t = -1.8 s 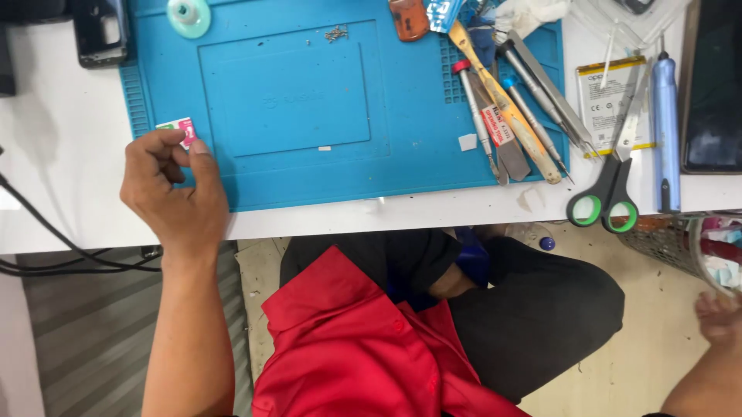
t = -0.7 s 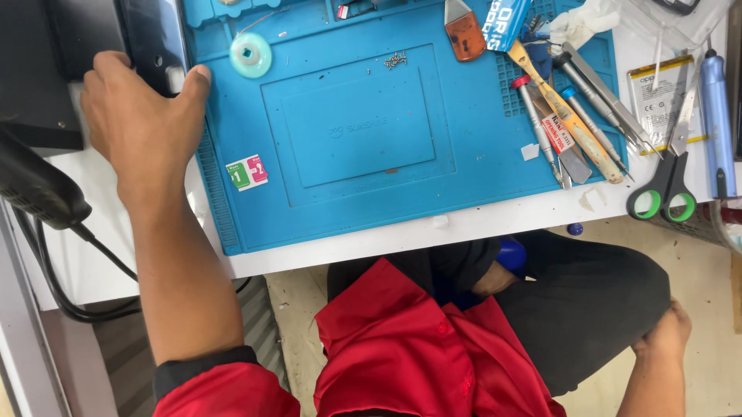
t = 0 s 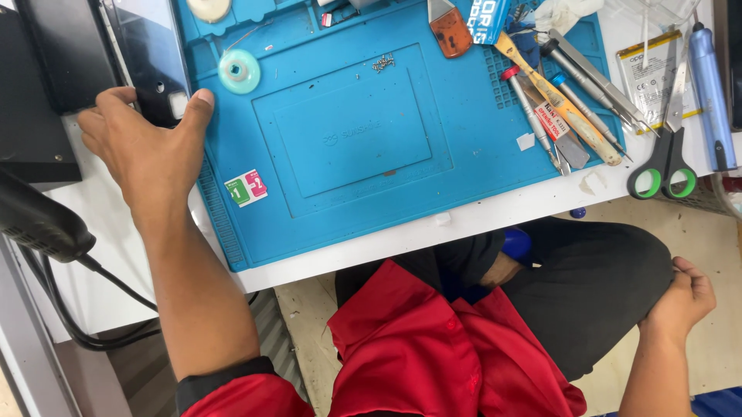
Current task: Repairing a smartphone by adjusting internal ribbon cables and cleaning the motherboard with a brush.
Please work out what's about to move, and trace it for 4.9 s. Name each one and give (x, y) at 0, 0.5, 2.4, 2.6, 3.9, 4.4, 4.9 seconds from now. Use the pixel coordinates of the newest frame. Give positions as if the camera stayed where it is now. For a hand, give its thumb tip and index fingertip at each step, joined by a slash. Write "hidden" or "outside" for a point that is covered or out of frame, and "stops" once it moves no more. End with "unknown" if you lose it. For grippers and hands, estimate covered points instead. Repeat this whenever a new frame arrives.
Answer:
dark blue phone back cover: (151, 52) (150, 62) (272, 11) stops
opened smartphone with exposed motherboard: (116, 52) (116, 52) (143, 52) (142, 53) (154, 47) (248, 66) (338, 93)
small black speaker module: hidden hidden hidden hidden hidden (217, 160) (291, 178)
left hand: (202, 95)/(136, 98) (192, 92)/(126, 98) (190, 56)/(94, 50) (213, 73)/(127, 79) (177, 78)/(183, 88) (208, 125)/(298, 96) (286, 146)/(381, 106)
right hand: (675, 279)/(675, 263) (672, 279)/(670, 263) (671, 271)/(661, 256) (669, 267)/(663, 251) unknown

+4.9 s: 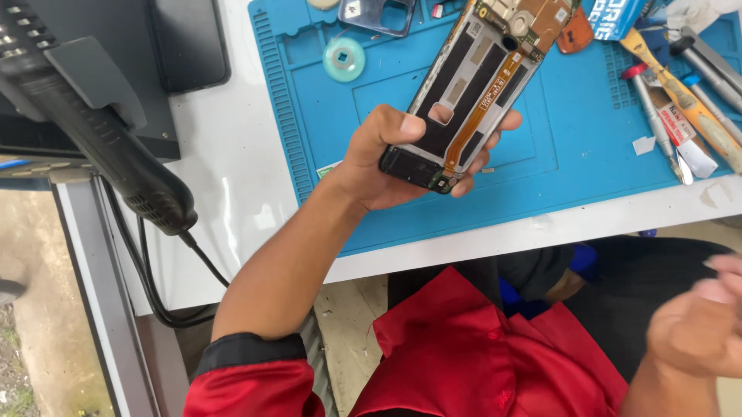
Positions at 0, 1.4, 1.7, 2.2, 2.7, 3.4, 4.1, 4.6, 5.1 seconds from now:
opened smartphone with exposed motherboard: (485, 79) (502, 107) (500, 110) (492, 91) (440, 77) (446, 75) (456, 78) (451, 77) (491, 92)
small black speaker module: (408, 167) (457, 196) (455, 195) (444, 182) (399, 177) (417, 171) (452, 166) (449, 166) (458, 189)
left hand: (423, 131)/(506, 98) (482, 143)/(534, 135) (481, 133)/(532, 133) (468, 125)/(516, 126) (417, 115)/(438, 125) (435, 112)/(467, 105) (453, 103)/(491, 93) (449, 103)/(488, 93) (470, 123)/(528, 119)

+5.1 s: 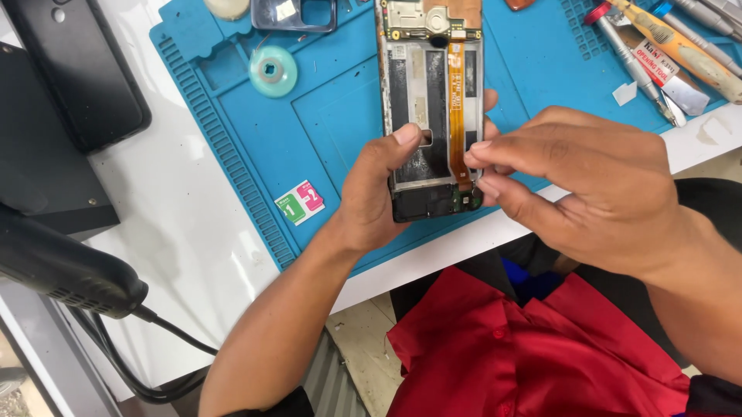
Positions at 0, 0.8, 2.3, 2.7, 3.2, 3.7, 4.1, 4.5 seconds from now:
opened smartphone with exposed motherboard: (432, 87) (437, 86) (424, 82) (430, 83) (432, 85) (431, 85) (437, 90) (443, 98)
left hand: (415, 129)/(482, 107) (429, 143)/(482, 99) (430, 143)/(479, 84) (430, 144)/(481, 88) (432, 142)/(479, 88) (429, 137)/(479, 96) (428, 137)/(482, 112) (428, 133)/(489, 124)
right hand: (482, 181)/(479, 153) (530, 221)/(532, 186) (548, 198)/(563, 164) (543, 194)/(560, 160) (517, 210)/(541, 174) (478, 219)/(493, 175) (465, 211)/(463, 199) (463, 212)/(445, 201)

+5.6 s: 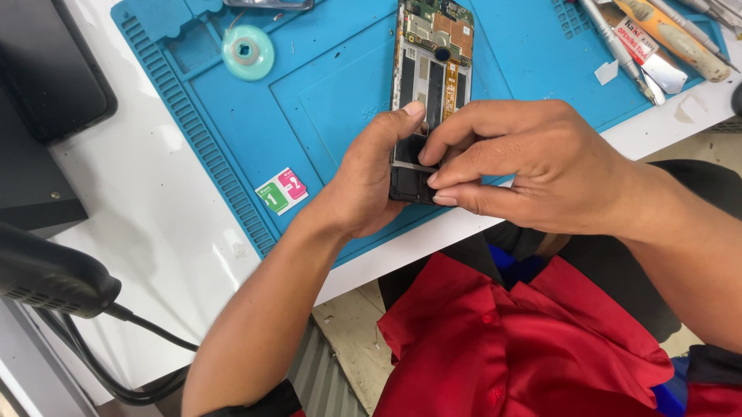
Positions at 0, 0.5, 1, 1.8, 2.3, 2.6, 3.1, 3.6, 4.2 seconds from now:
opened smartphone with exposed motherboard: (431, 87) (428, 79) (417, 68) (403, 67) (394, 61) (382, 60) (376, 63) (369, 54) (425, 70)
long silver tweezers: outside outside outside outside outside outside (731, 21) (687, 67) (598, 16)
small black speaker module: (409, 184) (402, 181) (398, 174) (394, 167) (403, 175) (403, 168) (408, 173) (408, 168) (430, 199)
left hand: (419, 108)/(458, 126) (414, 104)/(468, 97) (403, 101)/(464, 97) (391, 95)/(452, 92) (395, 103)/(444, 77) (398, 119)/(433, 60) (403, 132)/(429, 52) (401, 133)/(423, 41) (440, 164)/(475, 153)
right hand: (440, 197)/(432, 185) (434, 190)/(422, 175) (430, 182)/(423, 170) (428, 183)/(422, 166) (487, 140)/(477, 135) outside unknown

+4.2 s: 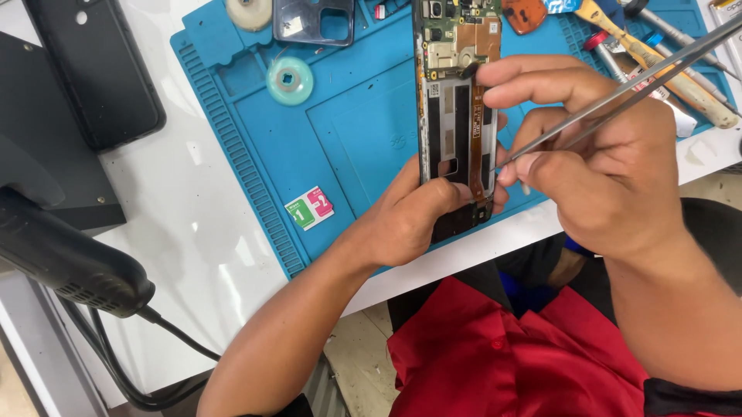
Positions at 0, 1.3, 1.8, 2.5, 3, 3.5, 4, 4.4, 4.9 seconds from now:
opened smartphone with exposed motherboard: (457, 107) (413, 106) (425, 108) (421, 91) (421, 89) (419, 89) (413, 84) (407, 86) (404, 88)
long silver tweezers: (632, 89) (396, 129) (458, 159) (640, 248) (627, 239) (605, 227) (562, 215) (573, 223) (562, 214)
small black speaker module: (454, 222) (413, 234) (437, 207) (446, 197) (447, 198) (440, 196) stops
left hand: (467, 191)/(499, 183) (437, 215)/(453, 217) (438, 172)/(464, 156) (447, 160)/(475, 83) (447, 160)/(476, 80) (442, 157)/(474, 77) (437, 152)/(467, 71) (439, 154)/(466, 71) (438, 152)/(462, 69)
right hand: (527, 164)/(499, 147) (478, 163)/(479, 68) (537, 156)/(508, 67) (544, 212)/(541, 188) (528, 221)/(532, 200) (515, 225)/(520, 202) (508, 210)/(514, 192) (501, 217)/(514, 197) (496, 209)/(501, 191)

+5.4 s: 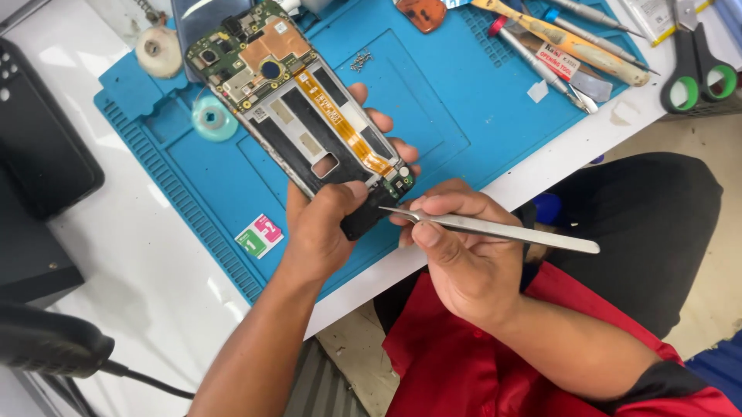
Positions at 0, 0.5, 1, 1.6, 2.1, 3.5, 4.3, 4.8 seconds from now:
opened smartphone with exposed motherboard: (304, 116) (315, 119) (330, 121) (317, 114) (337, 113) (379, 145) (383, 158) (369, 149)
long silver tweezers: (493, 228) (513, 211) (507, 201) (561, 164) (570, 163) (601, 156) (531, 148) (503, 145)
small black speaker module: (366, 215) (375, 219) (375, 222) (477, 165) (472, 158) (472, 140) (478, 148) (466, 145)
left hand: (361, 181)/(357, 91) (372, 183)/(366, 96) (375, 186)/(376, 102) (364, 178)/(372, 96) (377, 182)/(385, 106) (383, 181)/(337, 133) (396, 175)/(360, 156) (421, 184)/(430, 142)
right hand: (423, 229)/(428, 209) (411, 221)/(427, 198) (411, 219)/(424, 197) (522, 167)/(524, 159) (524, 160)/(525, 153) (545, 151)/(535, 145) (506, 150)/(496, 143) (533, 150)/(514, 125)

